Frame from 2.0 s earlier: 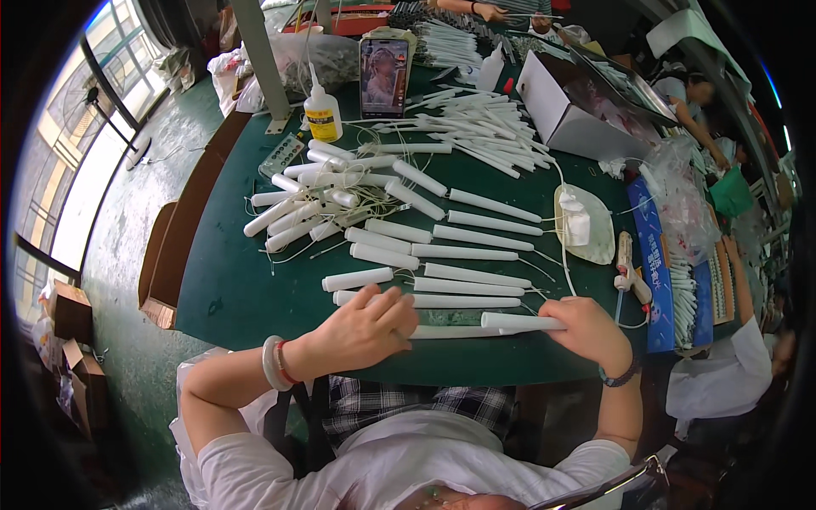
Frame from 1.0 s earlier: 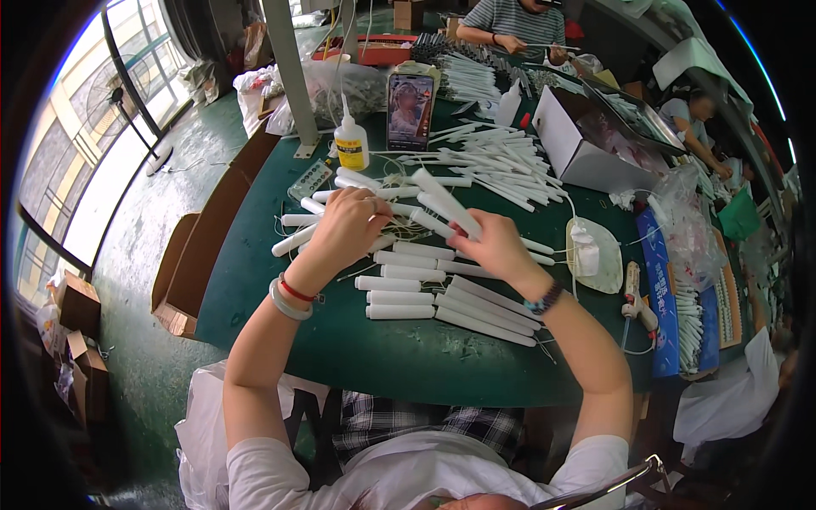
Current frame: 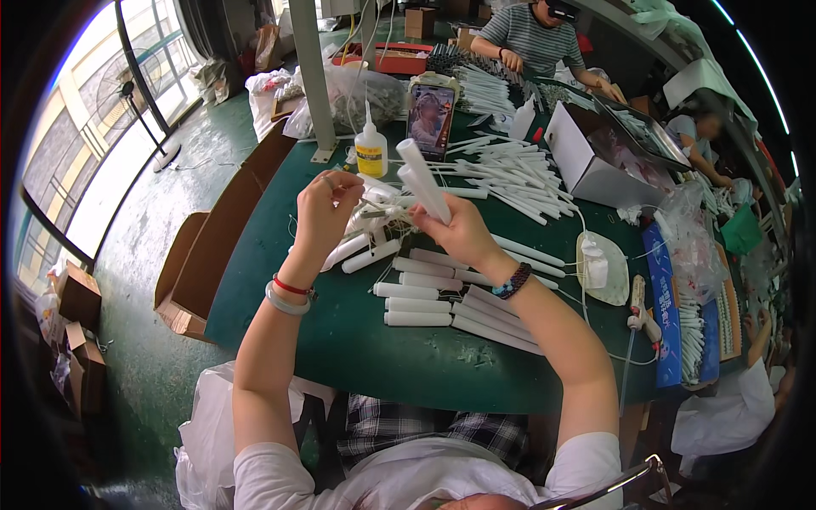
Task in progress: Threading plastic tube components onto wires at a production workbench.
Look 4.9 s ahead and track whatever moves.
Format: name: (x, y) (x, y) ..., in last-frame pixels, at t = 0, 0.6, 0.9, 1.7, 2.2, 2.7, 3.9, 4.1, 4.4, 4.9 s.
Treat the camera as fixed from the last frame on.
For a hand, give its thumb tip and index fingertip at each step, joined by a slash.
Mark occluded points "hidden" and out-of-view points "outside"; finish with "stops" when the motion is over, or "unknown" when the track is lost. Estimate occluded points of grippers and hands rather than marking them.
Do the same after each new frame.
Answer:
long white tapered tube: (425, 181) (516, 134) (581, 145) (571, 137) (446, 193) (455, 191) (477, 200) (475, 203) (472, 202) (457, 210)
long white tapered tube: (416, 189) (498, 137) (563, 139) (553, 137) (436, 199) (444, 204) (465, 211) (462, 214) (459, 214) (447, 219)
short white tube with wires: hidden (424, 219) (481, 192) (471, 216) hidden hidden hidden hidden hidden hidden
left hand: (358, 193)/(357, 185) (373, 223)/(367, 216) (360, 222)/(354, 217) (416, 236)/(424, 231) (415, 234)/(416, 231) (419, 237)/(417, 234) (429, 242)/(427, 242) (429, 244)/(428, 246) (427, 241)/(425, 243) (434, 263)/(434, 254)
right hand: (416, 218)/(418, 214) (455, 159)/(455, 164) (524, 139)/(517, 143) (521, 158)/(520, 156) (432, 243)/(440, 235) (430, 239)/(435, 243) (439, 241)/(444, 242) (440, 243)/(444, 246) stops

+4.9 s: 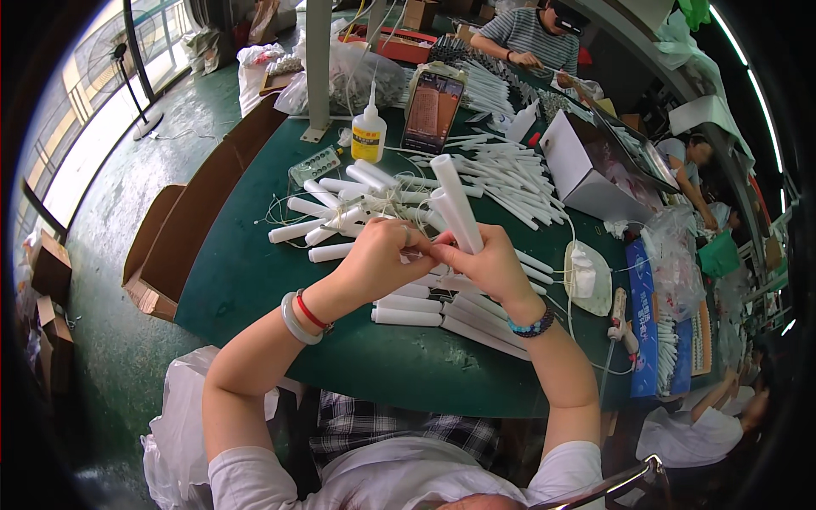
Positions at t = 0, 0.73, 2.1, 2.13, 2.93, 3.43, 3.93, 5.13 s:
long white tapered tube: (459, 208) (437, 226) (529, 211) (523, 212) (555, 193) (520, 200) stops
long white tapered tube: (447, 217) hidden (518, 214) (512, 214) (544, 201) (506, 202) stops
left hand: (429, 261)/(429, 251) (425, 260)/(425, 249) (404, 225)/(403, 228) (406, 226)/(405, 228) (387, 201)/(386, 202) (406, 225)/(401, 221) (392, 210)/(395, 208) (399, 236)/(416, 233)
right hand: (436, 246)/(436, 243) (440, 252)/(440, 241) (521, 238)/(518, 239) (512, 242)/(511, 242) (525, 226)/(526, 231) (505, 231)/(504, 235) (516, 236)/(520, 239) (511, 236)/(511, 241)

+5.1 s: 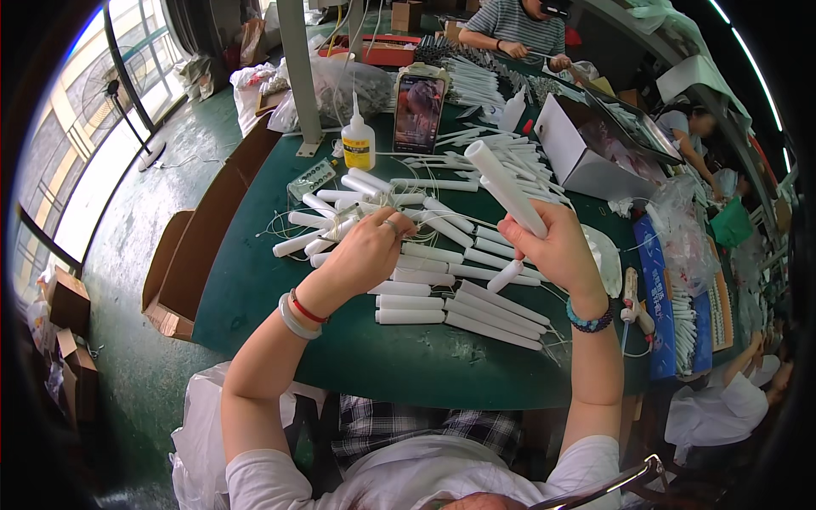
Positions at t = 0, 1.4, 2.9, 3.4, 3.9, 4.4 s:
long white tapered tube: (507, 191) (619, 166) (567, 310) (537, 342) (548, 310) (554, 312)
long white tapered tube: (496, 196) (600, 173) (553, 314) (547, 317) (541, 320) (548, 324)
short white tube with wires: (505, 277) (538, 268) (304, 327) (323, 337) (339, 338) (341, 338)
left hand: (395, 237)/(412, 233) (398, 252)/(410, 238) (348, 354)/(362, 334) (510, 363)/(514, 338) (459, 353)/(464, 350) (457, 344)/(460, 340)
right hand: (502, 225)/(504, 230) (575, 194)/(561, 193) (528, 329)/(528, 327) (519, 349)/(524, 338) (537, 344)/(539, 325) (557, 339)/(559, 322)

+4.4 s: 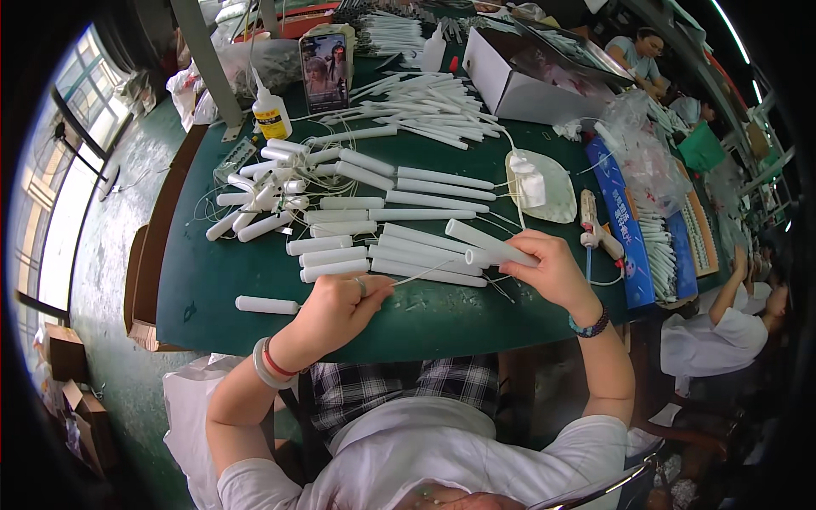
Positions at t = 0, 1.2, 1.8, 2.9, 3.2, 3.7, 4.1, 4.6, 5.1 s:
long white tapered tube: (493, 244) (399, 329) (389, 340) (398, 325) (394, 330) (387, 328) (389, 327) (394, 328) (403, 323)
long white tapered tube: (488, 258) (399, 314) (394, 321) (400, 310) (396, 317) (391, 307) (394, 304) (396, 293) (401, 268)
short white tube with wires: (267, 305) (262, 306) (267, 312) (293, 304) (297, 303) (297, 303) (297, 300) (303, 290) (328, 280)
left hand: (384, 292)/(388, 287) (339, 319)/(337, 304) (333, 328)/(346, 310) (374, 318)/(374, 306) (378, 324)/(384, 302) (363, 324)/(361, 301) (361, 316)/(360, 302) (360, 323)/(363, 300) (300, 235)/(297, 218)
right hand: (502, 272)/(502, 253) (438, 320)/(424, 309) (427, 327)/(415, 319) (434, 318)/(423, 308) (430, 320)/(418, 309) (423, 317)/(411, 306) (426, 316)/(414, 305) (429, 308)/(413, 297) (430, 290)/(414, 278)

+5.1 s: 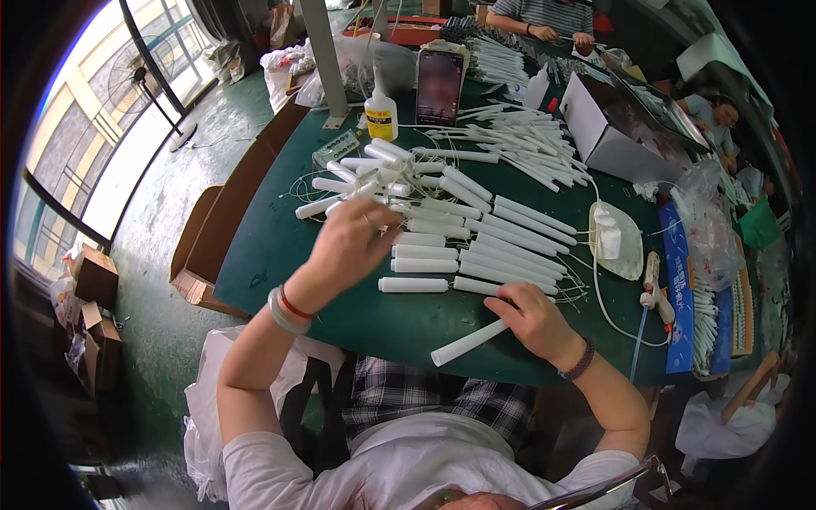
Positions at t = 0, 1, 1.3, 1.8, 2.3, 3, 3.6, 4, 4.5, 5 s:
long white tapered tube: (472, 340) (467, 343) (467, 343) (476, 327) (446, 313) (515, 334) (523, 339) (524, 322) (580, 322) (512, 337)
short white tube with wires: hidden hidden (340, 201) (320, 192) (418, 314) (380, 307) (356, 302) (363, 298) stops
left hand: (398, 236)/(400, 220) (348, 215)/(345, 201) (329, 196)/(327, 185) (269, 149)/(272, 137) (410, 268)/(409, 270) (389, 326)/(411, 305) (365, 336)/(395, 325) (445, 342)/(463, 323) (484, 334)/(485, 329) (455, 349)/(468, 319)
right hand: (504, 316)/(492, 301) (500, 321)/(488, 313) (500, 324)/(486, 316) (498, 311)/(491, 297) (455, 320)/(447, 299) (542, 334)/(535, 319) (550, 339)/(538, 329) (535, 335)/(536, 327) (593, 335)/(597, 313) (533, 347)/(531, 326)

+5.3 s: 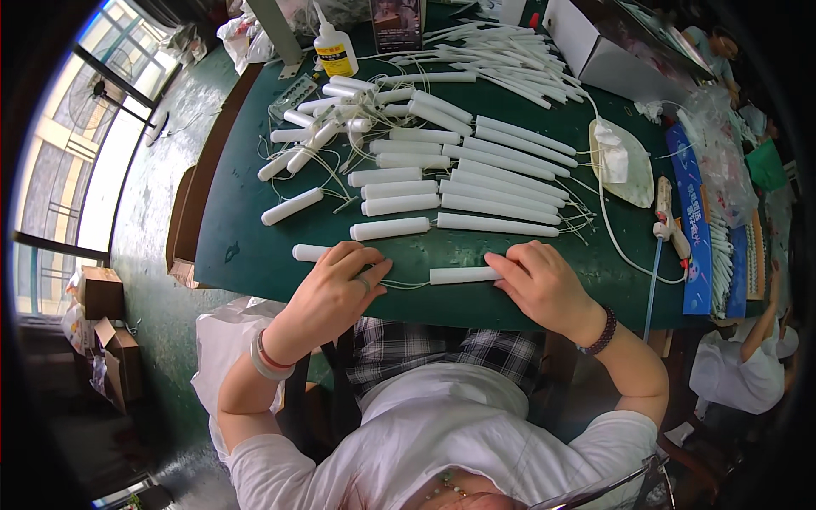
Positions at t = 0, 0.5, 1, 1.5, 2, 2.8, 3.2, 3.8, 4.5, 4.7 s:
long white tapered tube: (474, 274) (486, 268) (478, 273) (474, 274) (475, 267) (484, 261) (488, 266) (492, 260) stops
short white tube with wires: (316, 254) (337, 251) (327, 246) (331, 241) (334, 244) hidden hidden (336, 252) (345, 260) (346, 260)
left hand: (381, 293)/(391, 264) (415, 291)/(412, 250) (395, 277)/(396, 263) (399, 263)/(409, 246) (405, 249)/(424, 222) (405, 245)/(402, 242) (410, 258)/(412, 251) (414, 266)/(415, 256) (421, 254)/(420, 251) (424, 255)/(423, 252)
right hand: (505, 286)/(494, 261) (512, 281)/(503, 262) (506, 285)/(498, 264) (503, 285)/(494, 265) (504, 280)/(497, 260) (509, 277)/(505, 256) (516, 275)/(510, 257) (515, 269)/(510, 253) (524, 260)/(521, 245) unknown

